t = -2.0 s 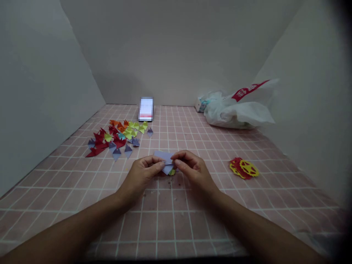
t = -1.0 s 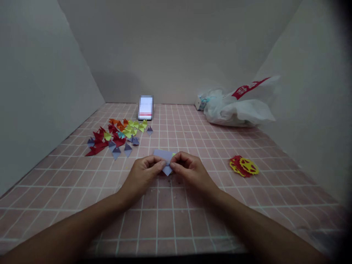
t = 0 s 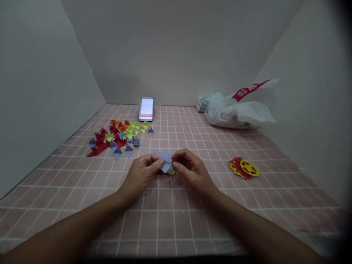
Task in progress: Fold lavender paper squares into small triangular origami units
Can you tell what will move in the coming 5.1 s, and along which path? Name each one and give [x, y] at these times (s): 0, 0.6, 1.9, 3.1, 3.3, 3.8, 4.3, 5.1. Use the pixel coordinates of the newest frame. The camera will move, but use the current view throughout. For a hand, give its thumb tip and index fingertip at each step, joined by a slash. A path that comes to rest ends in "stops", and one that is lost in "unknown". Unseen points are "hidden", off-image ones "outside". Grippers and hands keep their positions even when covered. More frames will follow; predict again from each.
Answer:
left hand: [167, 160]/[165, 166] [167, 160]/[165, 166] [171, 168]/[171, 165] [169, 162]/[167, 165] stops
right hand: [172, 164]/[173, 163] [169, 168]/[168, 170] [173, 165]/[175, 171] [172, 163]/[174, 162] [170, 165]/[174, 162] [170, 166]/[174, 162] [169, 168]/[174, 163] [168, 168]/[173, 165]

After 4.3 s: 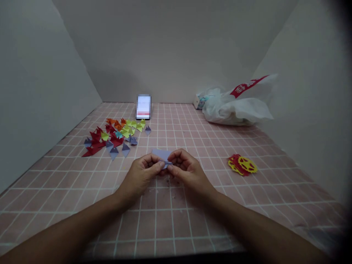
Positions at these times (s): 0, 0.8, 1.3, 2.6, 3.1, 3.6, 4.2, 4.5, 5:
right hand: [166, 167]/[171, 162] [165, 167]/[170, 164] [168, 170]/[173, 163] [167, 165]/[170, 165] [169, 163]/[171, 168] [167, 162]/[170, 167] [167, 163]/[169, 168] [167, 163]/[169, 168] [167, 166]/[169, 171]

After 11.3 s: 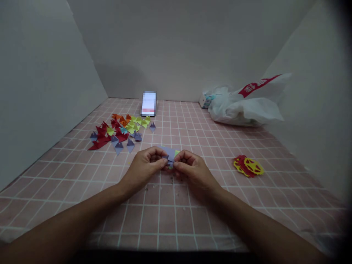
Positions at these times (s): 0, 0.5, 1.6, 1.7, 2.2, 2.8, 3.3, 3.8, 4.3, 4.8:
right hand: [171, 164]/[177, 163] [171, 164]/[174, 163] [177, 163]/[171, 169] [177, 163]/[171, 169] [176, 161]/[172, 165] [174, 160]/[176, 164] [175, 157]/[174, 162] [174, 159]/[175, 162] [175, 160]/[178, 165] [173, 160]/[178, 164]

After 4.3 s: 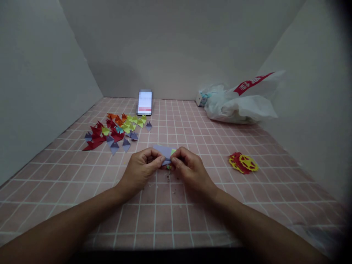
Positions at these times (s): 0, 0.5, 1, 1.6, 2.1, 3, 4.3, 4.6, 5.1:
right hand: [171, 159]/[174, 164] [169, 159]/[174, 163] [168, 160]/[172, 163] [170, 162]/[170, 160] [171, 157]/[171, 152] [169, 161]/[172, 163] [167, 162]/[170, 168] stops

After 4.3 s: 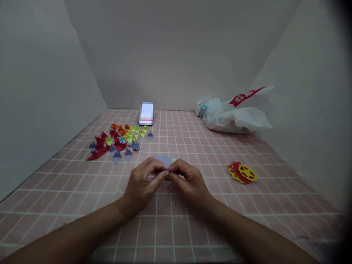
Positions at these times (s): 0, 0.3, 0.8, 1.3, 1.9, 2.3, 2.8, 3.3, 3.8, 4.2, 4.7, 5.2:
folded lavender origami paper: [168, 172] [168, 172] [167, 174] [170, 179] [169, 181] [165, 176] [168, 174] [168, 177] [168, 177] [168, 177] [171, 174] [170, 171]
left hand: [165, 170]/[166, 173] [165, 170]/[166, 175] [165, 171]/[163, 170] [170, 175]/[169, 175] [172, 178]/[169, 185] [167, 170]/[164, 177] [169, 171]/[167, 177] [171, 174]/[168, 180] [171, 174]/[167, 180] [170, 173]/[167, 181] [168, 171]/[167, 179] [167, 172]/[167, 167]
right hand: [168, 172]/[170, 178] [168, 173]/[170, 180] [170, 172]/[171, 178] [171, 171]/[175, 178] [169, 168]/[175, 181] [166, 174]/[172, 182] [170, 169]/[173, 172] [171, 170]/[174, 174] [171, 172]/[174, 175] [170, 166]/[174, 177] [173, 164]/[177, 173] [175, 164]/[176, 174]

